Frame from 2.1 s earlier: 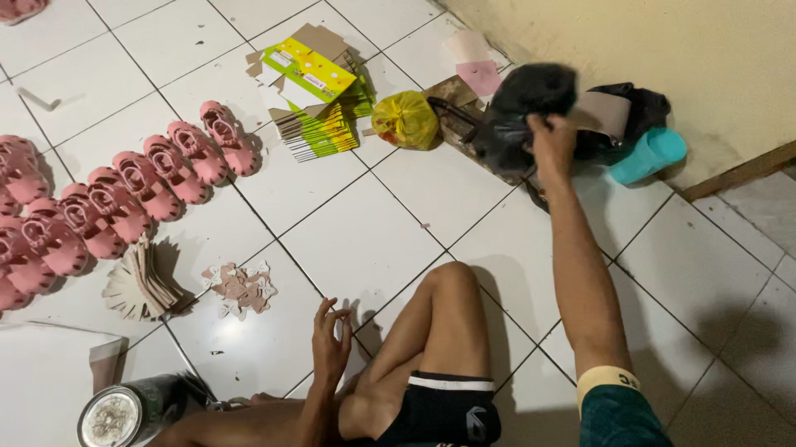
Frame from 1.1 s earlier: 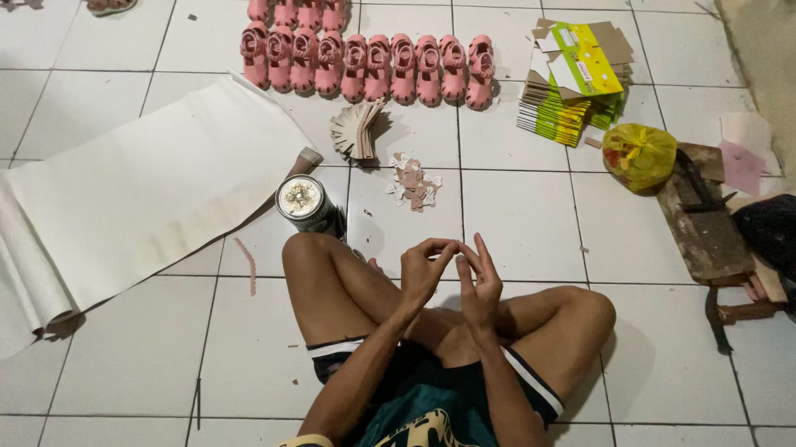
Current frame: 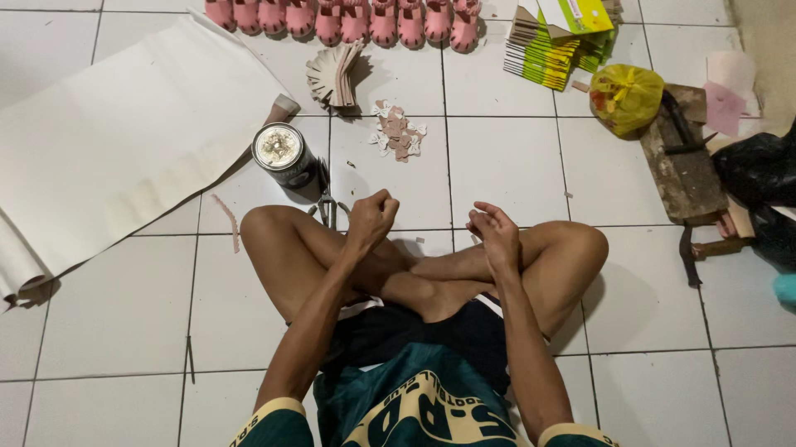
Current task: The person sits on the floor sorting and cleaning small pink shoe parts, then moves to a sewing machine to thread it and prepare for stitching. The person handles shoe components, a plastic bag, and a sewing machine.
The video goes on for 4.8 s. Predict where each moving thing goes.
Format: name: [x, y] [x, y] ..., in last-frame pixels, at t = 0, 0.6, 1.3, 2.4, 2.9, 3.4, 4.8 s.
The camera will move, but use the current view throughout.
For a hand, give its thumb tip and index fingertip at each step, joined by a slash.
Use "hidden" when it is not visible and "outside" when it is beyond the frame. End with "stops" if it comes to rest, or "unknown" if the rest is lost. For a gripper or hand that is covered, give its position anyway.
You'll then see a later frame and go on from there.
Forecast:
left hand: [393, 199]/[392, 208] [410, 209]/[408, 205] [428, 217]/[432, 207] [423, 207]/[420, 203] [424, 213]/[421, 211] [429, 216]/[424, 224] [318, 256]/[318, 241]
right hand: [472, 213]/[473, 204] [431, 218]/[430, 215] [438, 208]/[440, 200] [445, 207]/[439, 199] [449, 213]/[446, 204] [443, 223]/[439, 219] [412, 205]/[399, 196]

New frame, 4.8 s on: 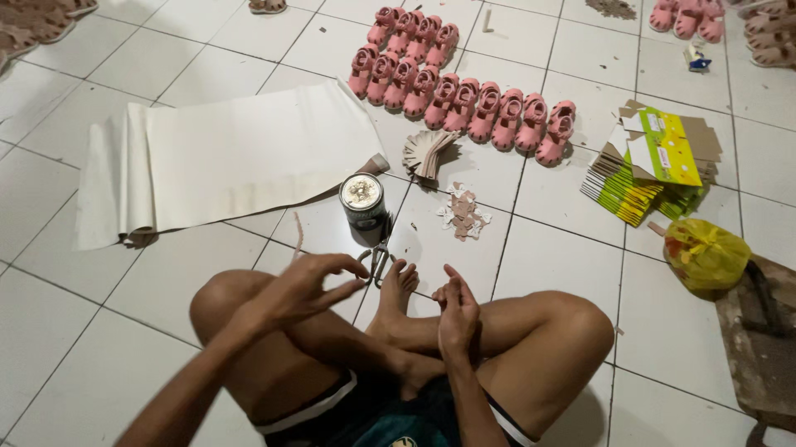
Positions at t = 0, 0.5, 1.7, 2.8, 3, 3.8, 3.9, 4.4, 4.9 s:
thin pink scrap strip: [300, 233] [300, 233] [300, 233] [300, 233] [298, 229] [335, 263] [347, 272] [622, 330] [788, 366]
large white material sheet: [236, 159] [236, 159] [238, 125] [207, 131] [196, 127] [377, 121] stops
left hand: [357, 287]/[363, 275] [236, 267]/[235, 258] [213, 111]/[207, 109] [218, 177]/[206, 156] [216, 189]/[213, 173] [340, 204]/[347, 201] [349, 199]/[357, 193] [460, 233]/[473, 231] [514, 322]/[553, 288]
right hand: [454, 278]/[446, 266] [424, 233]/[414, 221] [362, 154]/[365, 143] [331, 205]/[350, 195] [300, 234]/[309, 227] [335, 276]/[340, 267] [363, 273]/[365, 267] [626, 340]/[633, 340] [776, 358]/outside

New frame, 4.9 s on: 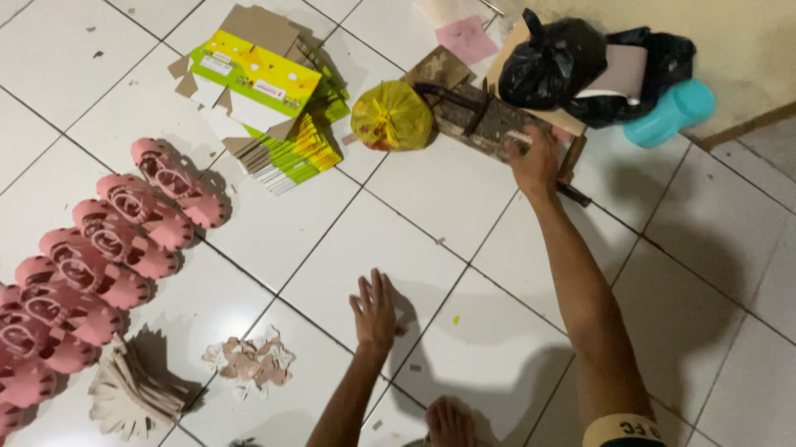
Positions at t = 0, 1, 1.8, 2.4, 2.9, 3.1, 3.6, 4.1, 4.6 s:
black plastic bag: [551, 62] [358, 264] [369, 267] [370, 272] [382, 274] [383, 279] [411, 309] [399, 292] [404, 305]
thin pink scrap strip: [520, 139] [408, 312] [398, 268] hidden hidden hidden hidden hidden hidden
left hand: [402, 335]/[380, 277] [379, 296]/[352, 276] [365, 307]/[351, 302] [378, 356]/[366, 343] [369, 345]/[357, 350] [382, 332]/[384, 331] [389, 291]/[395, 285] [420, 333]/[413, 281] [379, 343]/[368, 321]
right hand: [510, 140]/[527, 123] [395, 279]/[386, 262] [418, 260]/[407, 248] [352, 295]/[351, 299] [414, 264]/[406, 248] [417, 266]/[409, 246] [412, 304]/[402, 288] [421, 309]/[419, 303] [425, 297]/[423, 288]

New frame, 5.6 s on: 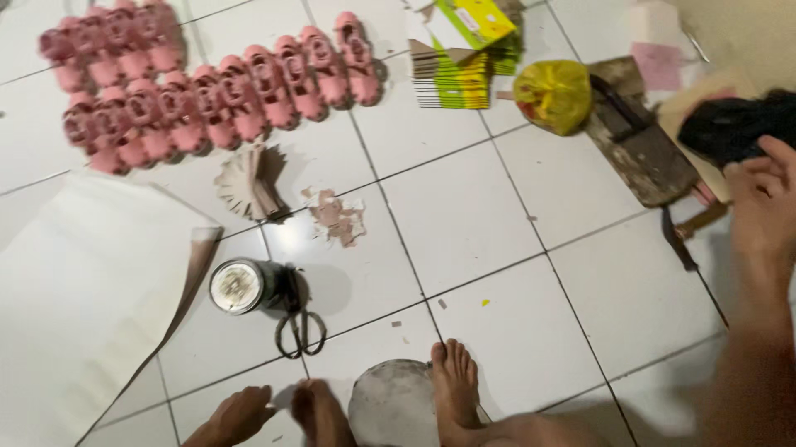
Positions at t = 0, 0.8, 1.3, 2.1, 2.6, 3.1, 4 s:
black metal scissors: [298, 323] [290, 320] [306, 283] [311, 295] [278, 221] [219, 183] [336, 195]
green tin can: [246, 286] [246, 286] [246, 286] [246, 286] [239, 293] [239, 292] [246, 250]
stack of fringed shoe uppers: [250, 184] [250, 184] [250, 184] [250, 184] [250, 184] [233, 185] [338, 205]
left hand: [276, 405]/[278, 397] [330, 413]/[332, 408] outside [247, 311]/[202, 299] [255, 284]/[213, 277] [252, 283]/[209, 274] [256, 243]/[217, 237]
right hand: [722, 163]/[759, 139] [294, 360]/[291, 336] [326, 301]/[326, 269] [314, 298]/[325, 283] [278, 225]/[297, 224] [216, 197]/[239, 171] [316, 213]/[333, 195]

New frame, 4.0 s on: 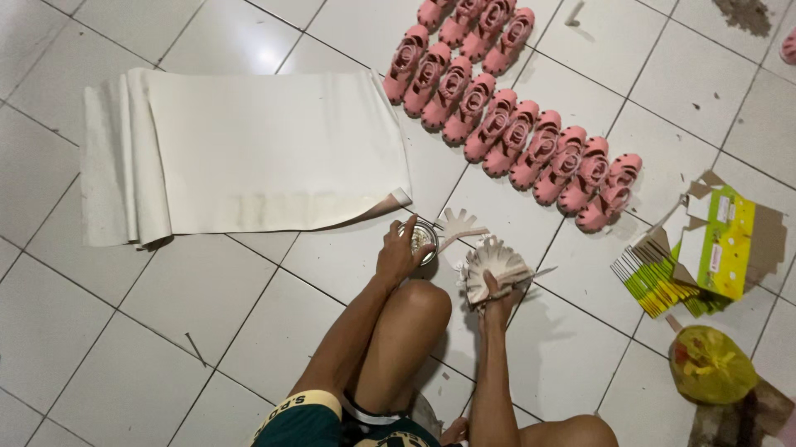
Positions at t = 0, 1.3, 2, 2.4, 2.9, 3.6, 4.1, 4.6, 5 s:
black metal scissors: [516, 286] [586, 284] [273, 385] hidden hidden hidden hidden hidden hidden
green tin can: [419, 241] [435, 205] stops
stack of fringed shoe uppers: [495, 271] [552, 287] hidden hidden hidden hidden hidden hidden hidden
left hand: [434, 249]/[414, 216] [505, 256]/[475, 230] unknown
right hand: [485, 272]/[500, 263] [545, 304]/[542, 271] outside unknown

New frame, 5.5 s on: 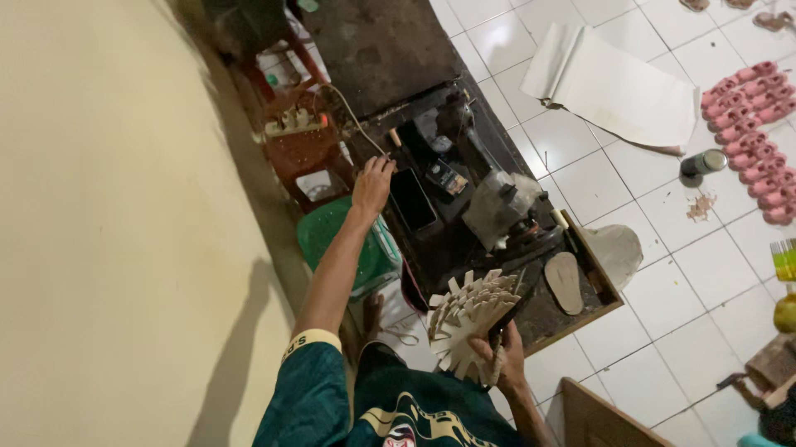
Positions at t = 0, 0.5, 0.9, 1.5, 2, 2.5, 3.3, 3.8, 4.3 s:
black metal scissors: [504, 325] [440, 321] [430, 309] [426, 255] [409, 256] [488, 337] outside outside outside
stack of fringed shoe uppers: [470, 323] [427, 298] [420, 285] [420, 233] [386, 137] [391, 45] stops
brown wooden door: [603, 422] [603, 422] [603, 422] [603, 422] [603, 422] [603, 422] outside outside outside
left hand: [389, 170]/[399, 151] [398, 166]/[409, 166] [392, 170]/[408, 167] [399, 184]/[396, 155] [379, 135]/[380, 127] [391, 60]/[388, 33] [477, 263]/[489, 253] [527, 335]/[545, 333] [463, 331]/[478, 327]
right hand: [472, 339]/[487, 304] [422, 303]/[448, 291] [413, 286]/[444, 276] [406, 236]/[435, 229] [401, 242]/[410, 238] [469, 339]/[487, 327] outside outside outside

